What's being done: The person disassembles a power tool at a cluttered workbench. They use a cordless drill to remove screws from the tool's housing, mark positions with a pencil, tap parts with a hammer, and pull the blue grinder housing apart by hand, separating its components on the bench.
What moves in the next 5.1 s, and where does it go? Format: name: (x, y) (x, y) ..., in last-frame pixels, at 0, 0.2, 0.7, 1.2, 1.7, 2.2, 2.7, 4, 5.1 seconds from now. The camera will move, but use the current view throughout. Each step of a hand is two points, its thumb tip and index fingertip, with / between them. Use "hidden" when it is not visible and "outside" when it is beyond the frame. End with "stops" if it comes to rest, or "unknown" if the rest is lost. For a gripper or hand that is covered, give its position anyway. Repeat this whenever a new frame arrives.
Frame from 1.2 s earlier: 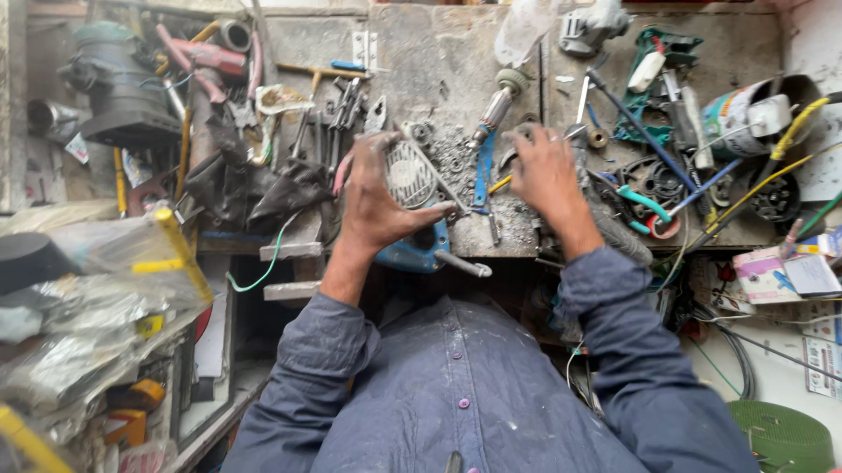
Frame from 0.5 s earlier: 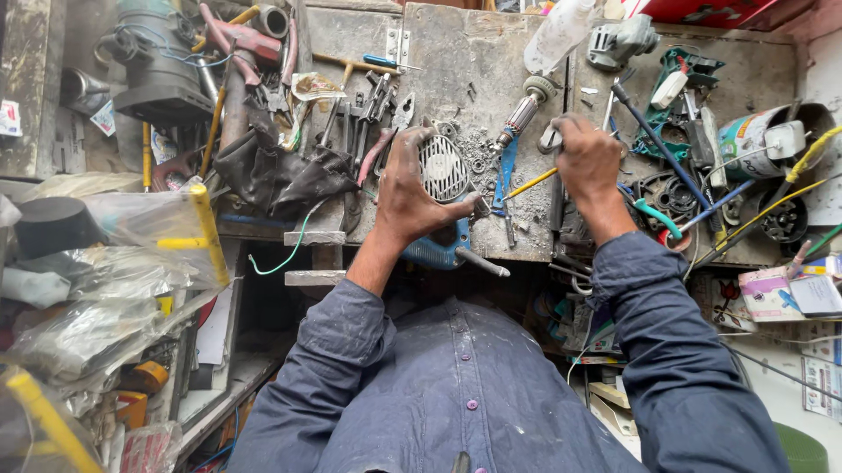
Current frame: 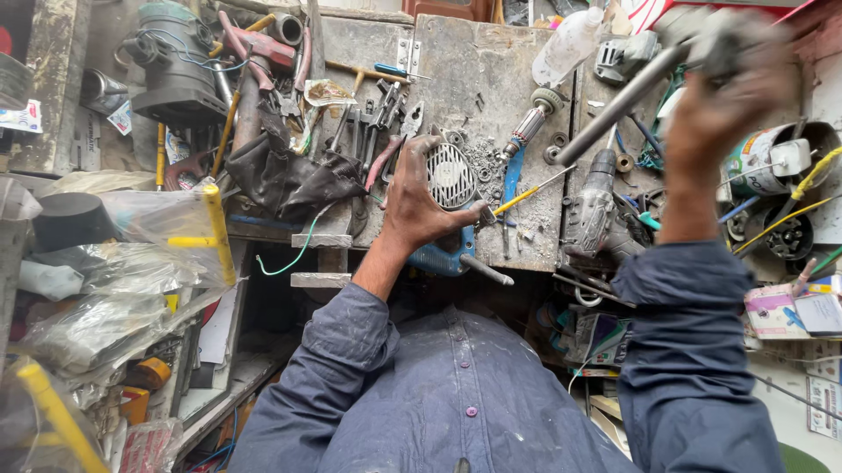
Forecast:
blue power tool with grey vented motor housing: (449, 197) (450, 201) (453, 199) (454, 201) (445, 202) (438, 215) (446, 245) (428, 237) (447, 213)
claw hammer with steel handle: (638, 85) (700, 92) (475, 152) (472, 137) (515, 129) (587, 185) (583, 185) (582, 171) (582, 171)
left hand: (483, 205)/(438, 139) (485, 209)/(437, 142) (492, 208)/(442, 137) (491, 208)/(441, 137) (480, 213)/(428, 146) (461, 240)/(405, 162) (445, 262)/(409, 208) (439, 250)/(408, 198) (414, 225)/(407, 193)
right hand: (710, 38)/(709, 43) (732, 47)/(719, 61) (470, 183)/(470, 166) (462, 163)/(458, 149) (493, 156)/(491, 140) (575, 190)/(605, 148) (579, 200)/(591, 173) (524, 233)/(526, 223) (515, 207)/(520, 198)

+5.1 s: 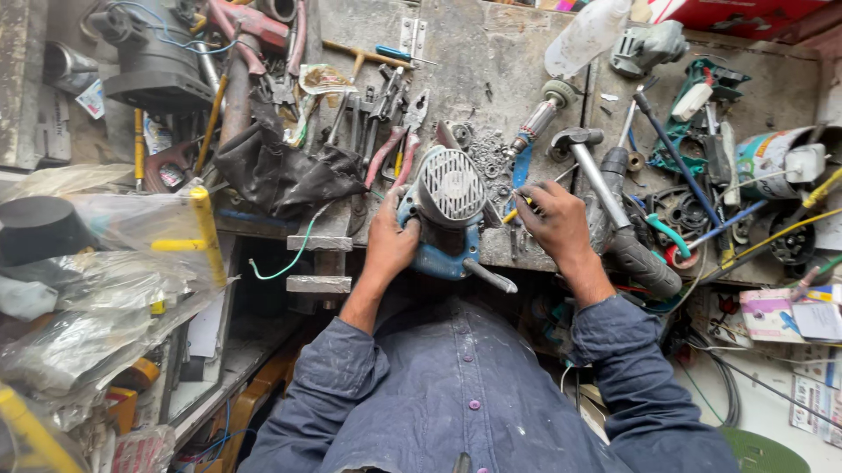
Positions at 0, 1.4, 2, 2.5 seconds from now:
blue power tool with grey vented motor housing: (447, 206) (460, 238) (472, 263) (457, 254)
left hand: (413, 219)/(405, 184) (421, 243)/(414, 210) (426, 268)/(422, 230) (416, 254)/(409, 220)
right hand: (517, 201)/(522, 193) (479, 168)/(473, 155) (515, 176)/(517, 162) (510, 215)/(508, 206)

